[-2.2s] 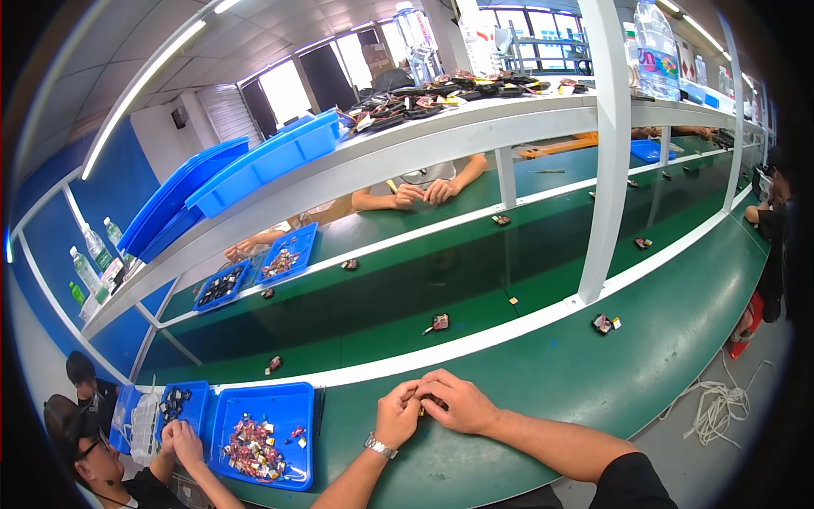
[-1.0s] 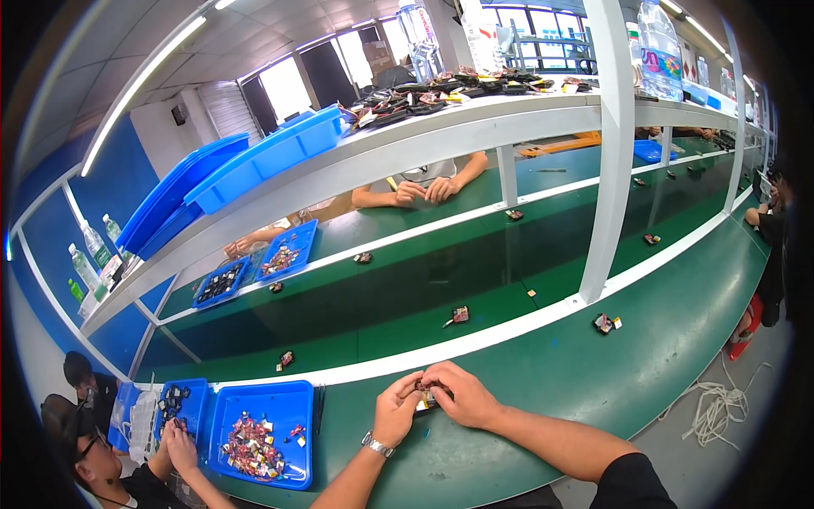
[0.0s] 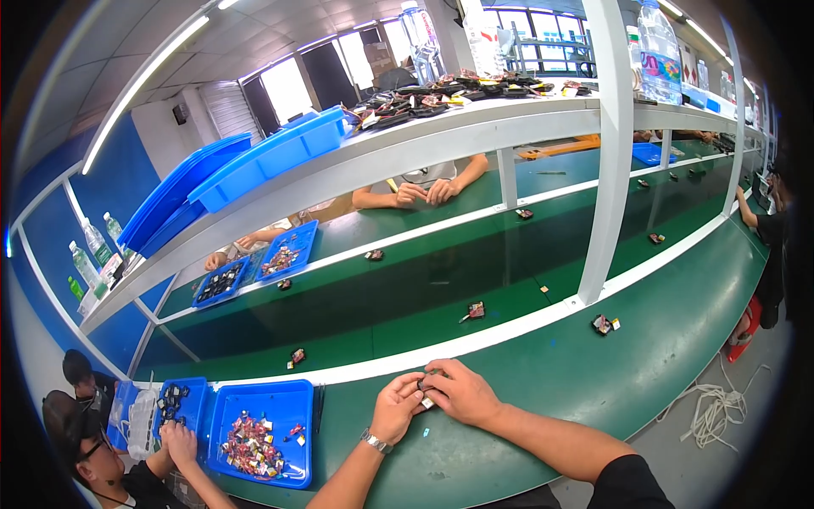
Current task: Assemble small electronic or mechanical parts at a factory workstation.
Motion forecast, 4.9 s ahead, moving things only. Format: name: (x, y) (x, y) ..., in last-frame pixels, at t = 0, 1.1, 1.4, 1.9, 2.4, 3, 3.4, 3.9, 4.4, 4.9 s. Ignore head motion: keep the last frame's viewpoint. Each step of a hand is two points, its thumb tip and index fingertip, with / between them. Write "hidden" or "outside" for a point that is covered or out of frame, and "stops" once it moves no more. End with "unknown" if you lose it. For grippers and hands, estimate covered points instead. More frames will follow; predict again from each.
small black electronic module with yellow-tipped battery: (427, 388) (430, 395) (430, 393) (432, 392) (435, 400) (466, 455) stops
small black electronic module with red wiring: (476, 309) (476, 309) (476, 309) (476, 309) (476, 309) (518, 292) (463, 308) (466, 300) (435, 368) (418, 390)
left hand: (421, 393)/(421, 376) (422, 392)/(422, 377) (421, 391)/(422, 384) (421, 392)/(424, 385) (421, 395)/(422, 394) (434, 423)/(445, 413) (422, 391)/(429, 386) (422, 389)/(430, 385) (407, 377)/(412, 368) (412, 386)/(409, 380)
right hand: (434, 393)/(433, 386) (431, 392)/(429, 386) (434, 389)/(432, 383) (433, 388)/(432, 383) (429, 398)/(432, 390) (521, 298)/(532, 286) (482, 322)/(488, 301) (460, 308)/(473, 300) (433, 354)/(423, 359) (432, 377)/(417, 361)

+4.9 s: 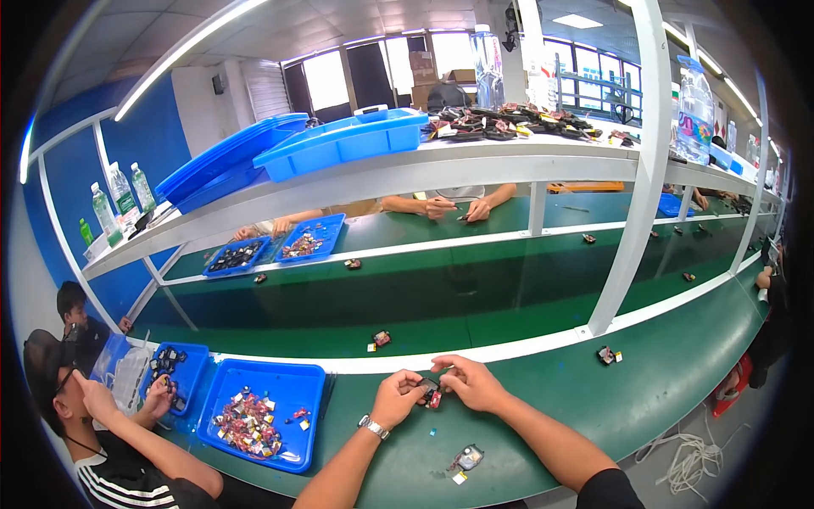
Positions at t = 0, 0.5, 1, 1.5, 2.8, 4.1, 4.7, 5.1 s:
small black electronic module with red wiring: (430, 392) (434, 389) (434, 391) (433, 391) (438, 383) (444, 377) stops
right hand: (446, 381)/(435, 364) (437, 396)/(432, 388) (437, 395)/(434, 388) (439, 399)/(435, 396) (430, 394)/(428, 387) (428, 394)/(424, 386) (429, 391)/(423, 382) (434, 387)/(434, 380)

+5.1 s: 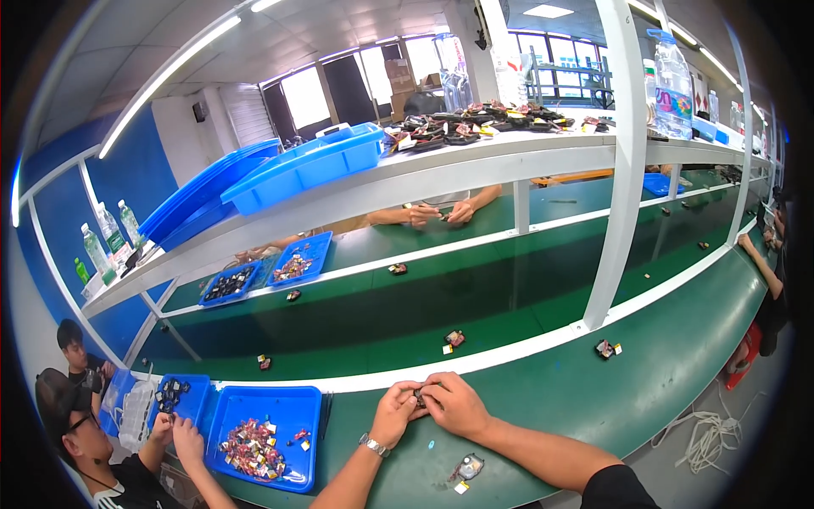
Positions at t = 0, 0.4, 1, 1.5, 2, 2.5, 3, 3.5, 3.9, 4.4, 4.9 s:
small black electronic module with red wiring: (420, 398) (419, 399) (429, 404) (517, 320) (531, 318) stops
small black electronic module with red circuit board: (454, 338) (454, 338) (454, 338) (454, 338) (470, 344) (381, 434) (397, 406) (402, 399) (410, 405) (419, 398) (422, 395)
right hand: (428, 398)/(427, 392) (427, 399)/(426, 392) (429, 396)/(427, 387) (525, 308)/(532, 302) (477, 334)/(496, 315) (433, 412)/(421, 385) (434, 397)/(430, 388) (428, 403)/(429, 397) (429, 409)/(428, 401) (428, 406)/(425, 399) (426, 405)/(421, 398)

